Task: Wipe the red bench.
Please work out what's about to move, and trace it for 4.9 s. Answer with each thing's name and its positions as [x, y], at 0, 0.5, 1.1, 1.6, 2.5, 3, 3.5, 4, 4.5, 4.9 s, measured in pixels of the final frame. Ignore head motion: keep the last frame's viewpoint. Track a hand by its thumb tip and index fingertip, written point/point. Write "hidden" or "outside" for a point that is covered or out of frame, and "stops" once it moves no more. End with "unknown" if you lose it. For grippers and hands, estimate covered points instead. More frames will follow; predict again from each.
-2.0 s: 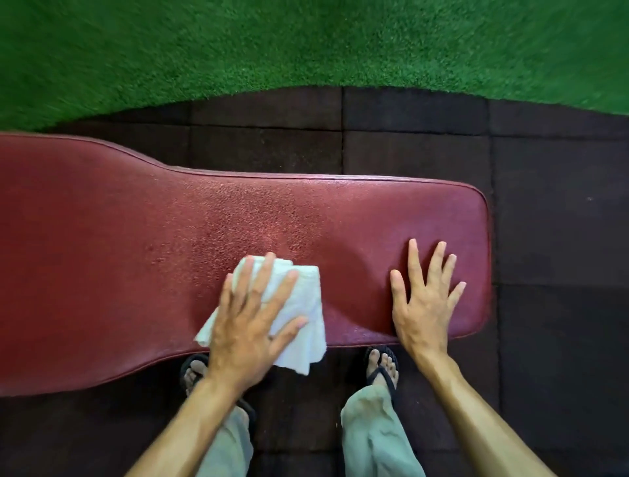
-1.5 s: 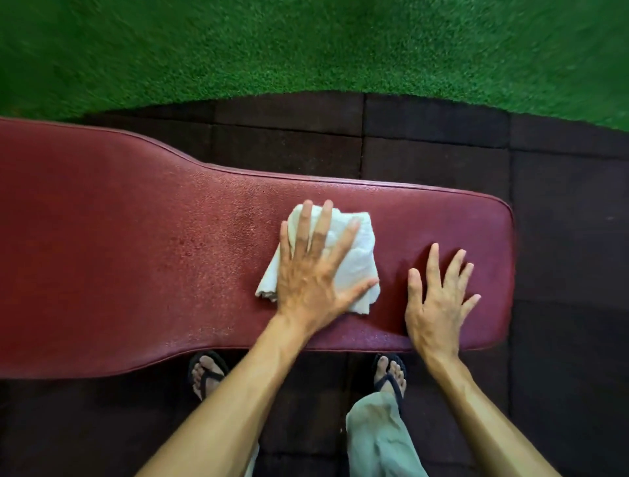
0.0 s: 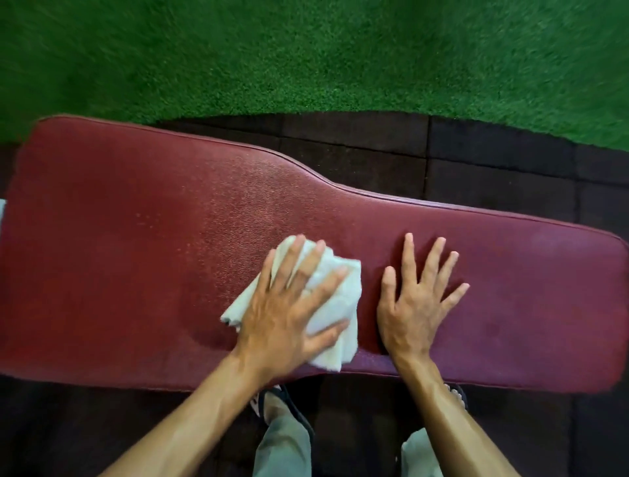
folded white rag: [303, 300] [247, 210] [156, 188] [62, 287] [97, 194] [108, 271] [238, 329] [349, 241] [335, 274] [444, 313]
left hand: [339, 316]/[338, 264] [292, 217]/[277, 168] [200, 192]/[185, 145] [108, 298]/[109, 243] [149, 196]/[127, 147] [154, 276]/[146, 222] [279, 350]/[279, 291] [392, 247]/[379, 201] [372, 275]/[360, 231] [481, 325]/[478, 278]
right hand: [390, 269]/[411, 237] [335, 244]/[365, 215] [253, 240]/[283, 208] [257, 242]/[280, 207] [251, 242]/[282, 207] [292, 282]/[316, 239] [360, 301]/[383, 262] [427, 313]/[446, 273] [480, 315]/[500, 279] [535, 318]/[558, 284]

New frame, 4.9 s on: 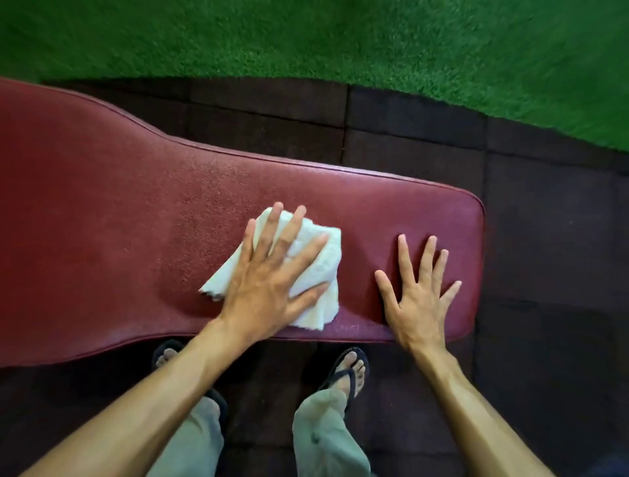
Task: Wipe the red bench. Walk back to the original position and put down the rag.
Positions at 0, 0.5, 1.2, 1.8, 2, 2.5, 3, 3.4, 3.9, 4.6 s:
folded white rag: [283, 269] [312, 210] [341, 260] [424, 227] [376, 254] [416, 216] [373, 262] [379, 277] outside outside
left hand: [320, 280]/[319, 233] [351, 209]/[336, 171] [284, 238]/[275, 197] [289, 246]/[278, 200] [289, 247]/[278, 201] [289, 247]/[278, 201] [289, 249]/[279, 202] [293, 252]/[281, 205] outside outside
right hand: [379, 272]/[405, 238] [394, 276]/[415, 241] [349, 238]/[373, 208] [409, 202]/[447, 195] [348, 253]/[373, 218] [390, 197]/[422, 180] [335, 252]/[366, 212] [356, 254]/[378, 227] outside outside

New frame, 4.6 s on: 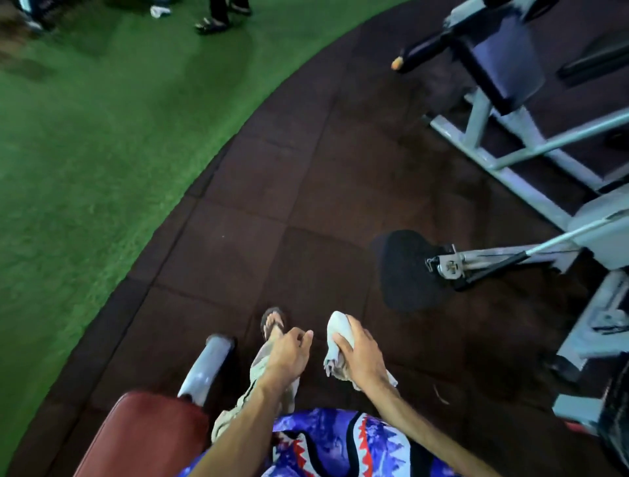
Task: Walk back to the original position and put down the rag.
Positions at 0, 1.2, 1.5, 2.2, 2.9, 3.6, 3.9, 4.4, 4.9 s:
folded white rag: [348, 351] [386, 20] outside outside outside outside outside outside outside
left hand: [308, 333]/[304, 346] [370, 3]/[367, 14] outside outside outside outside outside outside outside
right hand: [338, 335]/[345, 316] [382, 9]/[388, 12] outside outside outside outside outside outside outside

